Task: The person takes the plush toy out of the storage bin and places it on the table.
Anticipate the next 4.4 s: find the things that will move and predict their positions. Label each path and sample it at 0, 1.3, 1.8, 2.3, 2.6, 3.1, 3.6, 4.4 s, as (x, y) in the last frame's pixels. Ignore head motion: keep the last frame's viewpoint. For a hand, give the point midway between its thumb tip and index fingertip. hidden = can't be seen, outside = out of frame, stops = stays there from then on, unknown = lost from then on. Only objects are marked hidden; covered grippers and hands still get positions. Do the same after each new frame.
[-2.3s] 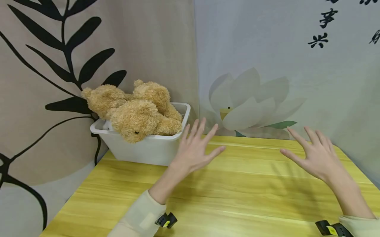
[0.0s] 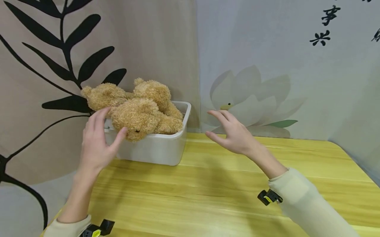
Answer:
white plastic storage bin: (145, 140) (144, 140) (148, 139) (159, 140) (167, 140) (181, 140) (194, 139) (194, 139)
tan teddy bear: (144, 119) (144, 119) (141, 118) (154, 121) (164, 121) (178, 120) (194, 117) (205, 107)
left hand: (116, 118) (111, 131) (117, 134) (130, 136) (138, 135) (154, 135) (168, 134) (167, 134)
right hand: (203, 122) (163, 113) (150, 108) (152, 113) (160, 117) (177, 115) (194, 112) (210, 94)

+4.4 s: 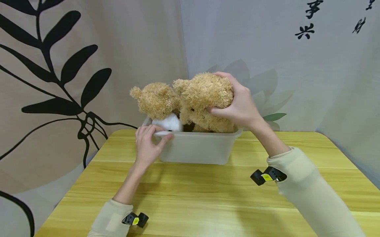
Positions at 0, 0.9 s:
tan teddy bear: (207, 104) (266, 50)
right hand: (208, 91) (283, 24)

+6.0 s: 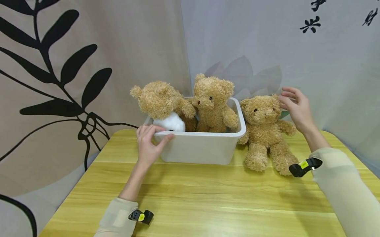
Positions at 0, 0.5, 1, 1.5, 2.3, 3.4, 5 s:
tan teddy bear: (214, 105) (214, 105) (214, 105) (214, 105) (213, 107) (221, 87) hidden
right hand: (276, 92) (260, 86) (239, 83) (213, 82) (204, 88) (226, 64) unknown

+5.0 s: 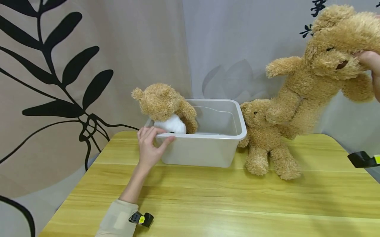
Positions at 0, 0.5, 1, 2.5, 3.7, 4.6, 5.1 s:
tan teddy bear: hidden hidden (335, 135) (319, 136) (318, 133) (321, 134) (321, 134)

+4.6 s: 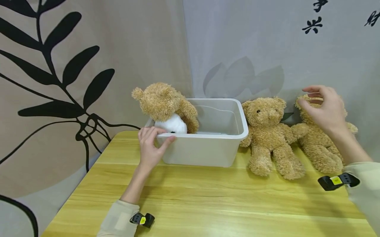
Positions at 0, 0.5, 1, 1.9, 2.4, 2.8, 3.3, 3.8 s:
tan teddy bear: (166, 103) (166, 103) (166, 103) (166, 103) (161, 103) (165, 102) (168, 104) (172, 93)
right hand: (297, 96) (261, 94) (228, 98) (170, 100) (162, 102) (164, 104) (172, 104) (177, 88)

